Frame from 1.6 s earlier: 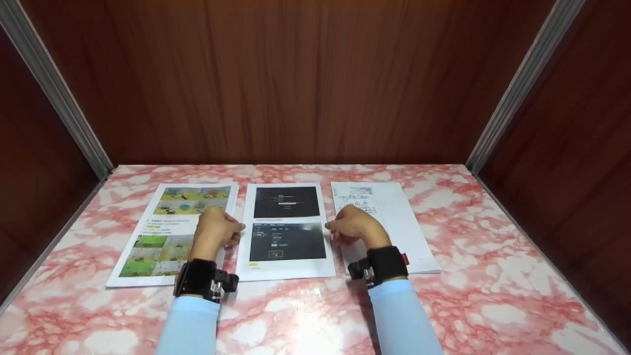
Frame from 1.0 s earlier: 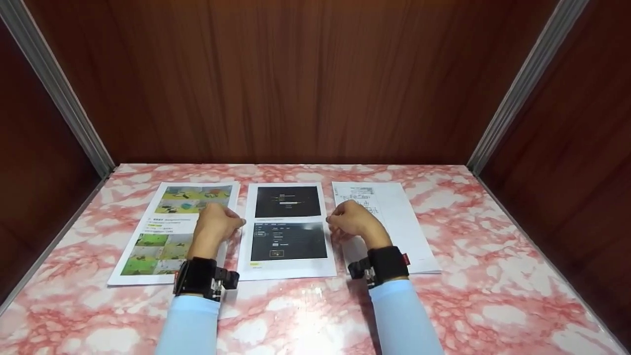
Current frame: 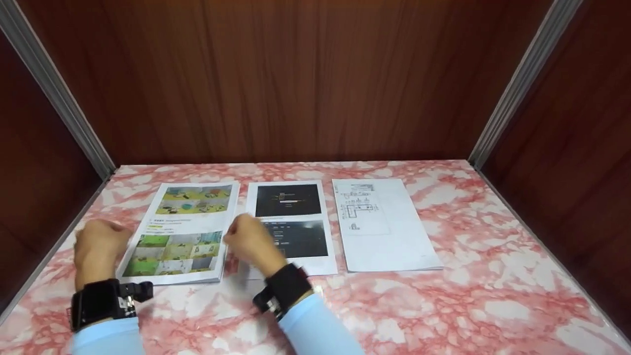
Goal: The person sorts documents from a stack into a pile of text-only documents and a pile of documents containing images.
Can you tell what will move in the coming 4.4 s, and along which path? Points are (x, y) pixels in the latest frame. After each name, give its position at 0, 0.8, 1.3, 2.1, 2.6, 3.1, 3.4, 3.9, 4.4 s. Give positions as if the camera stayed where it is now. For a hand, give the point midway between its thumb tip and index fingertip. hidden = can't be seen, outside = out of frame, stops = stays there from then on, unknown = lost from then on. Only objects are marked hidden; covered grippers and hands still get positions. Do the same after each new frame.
sheet with colorful photo grids: (182, 229) (184, 229) (184, 229) (185, 229) (186, 228) (191, 227) (195, 227) (201, 225) (218, 215)
left hand: (131, 227) (142, 238) (140, 242) (135, 242) (142, 234) (151, 234) (161, 235) (165, 231) (181, 220)
right hand: (237, 234) (224, 253) (222, 256) (221, 254) (221, 250) (229, 234) (240, 235) (249, 232) (262, 219)

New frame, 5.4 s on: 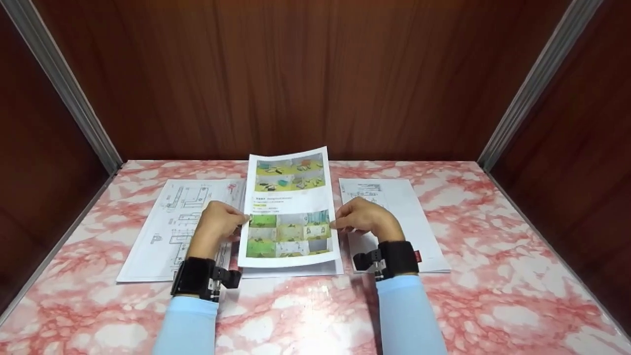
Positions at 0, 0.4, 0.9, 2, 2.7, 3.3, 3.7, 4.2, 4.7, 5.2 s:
sheet with colorful photo grids: (290, 207) (292, 213) (292, 219) (292, 222) stops
left hand: (253, 215) (254, 219) (256, 224) (255, 227) (252, 227) (256, 218) (256, 218) (257, 211) (253, 207) (203, 193)
right hand: (339, 225) (340, 229) (340, 232) (340, 237) (345, 237) (335, 214) (336, 214) (344, 207) (336, 205) (293, 192)

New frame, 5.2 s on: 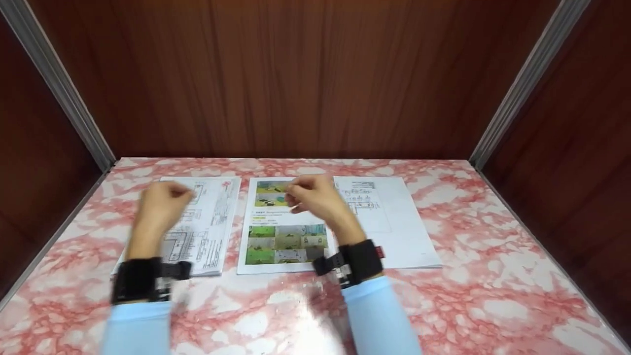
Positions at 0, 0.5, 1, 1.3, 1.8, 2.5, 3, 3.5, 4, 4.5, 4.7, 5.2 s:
technical drawing sheet with red stamp: (185, 223) (185, 223) (184, 223) (184, 223) (184, 230) (194, 227) (197, 231) (196, 230) (196, 229) (197, 225) (200, 222) (205, 211)
left hand: (197, 190) (149, 217) (144, 224) (143, 225) (144, 232) (168, 226) (163, 224) (161, 219) (158, 226) (163, 218) (163, 215) (170, 205)
right hand: (288, 188) (234, 228) (229, 232) (224, 231) (225, 225) (230, 231) (245, 223) (246, 221) (245, 229) (245, 230) (246, 227) (257, 217)

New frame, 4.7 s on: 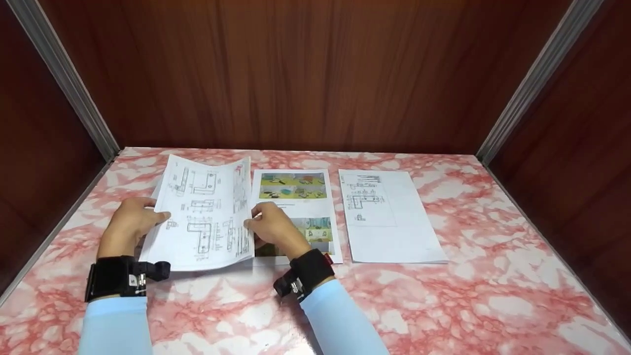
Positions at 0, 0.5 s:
right hand: (251, 219) (262, 209)

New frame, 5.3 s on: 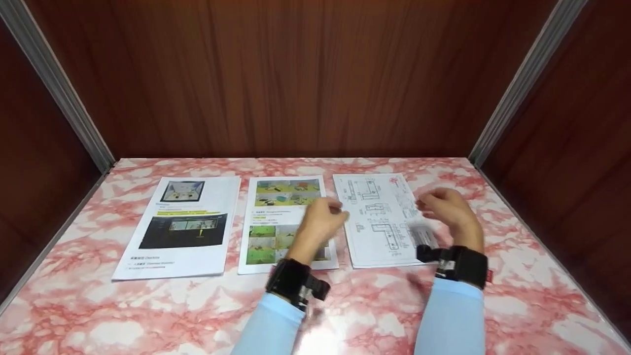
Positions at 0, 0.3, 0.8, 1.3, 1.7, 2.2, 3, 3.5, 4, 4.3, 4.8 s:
sheet with small photo and wide dark photo: (183, 223) (183, 223) (183, 223) (183, 223) (185, 222) (186, 222) (187, 222) (192, 223) (195, 221) (203, 212) (244, 192)
left hand: (349, 206) (296, 194) (175, 204) (146, 221) (147, 224) (147, 222) (149, 214) (153, 217) (158, 219) (166, 210) (205, 189)
right hand: (422, 191) (374, 169) (263, 201) (235, 232) (230, 239) (226, 239) (225, 236) (230, 227) (241, 225) (250, 216) (291, 199)

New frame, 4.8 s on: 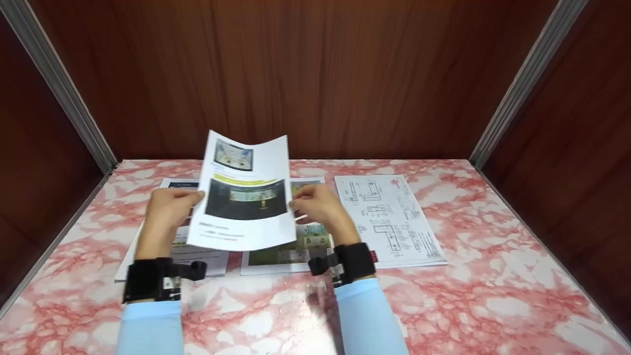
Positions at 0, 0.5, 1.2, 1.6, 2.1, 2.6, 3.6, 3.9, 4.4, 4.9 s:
sheet with small photo and wide dark photo: (246, 193) (288, 199) (289, 216) (289, 219) stops
left hand: (208, 190) (250, 197) (253, 219) (253, 224) (252, 227) (252, 228) (244, 206) (235, 199) (179, 200) (140, 228)
right hand: (294, 200) (334, 203) (337, 222) (337, 227) (337, 230) (338, 229) (338, 208) (316, 195) (251, 209) (232, 232)

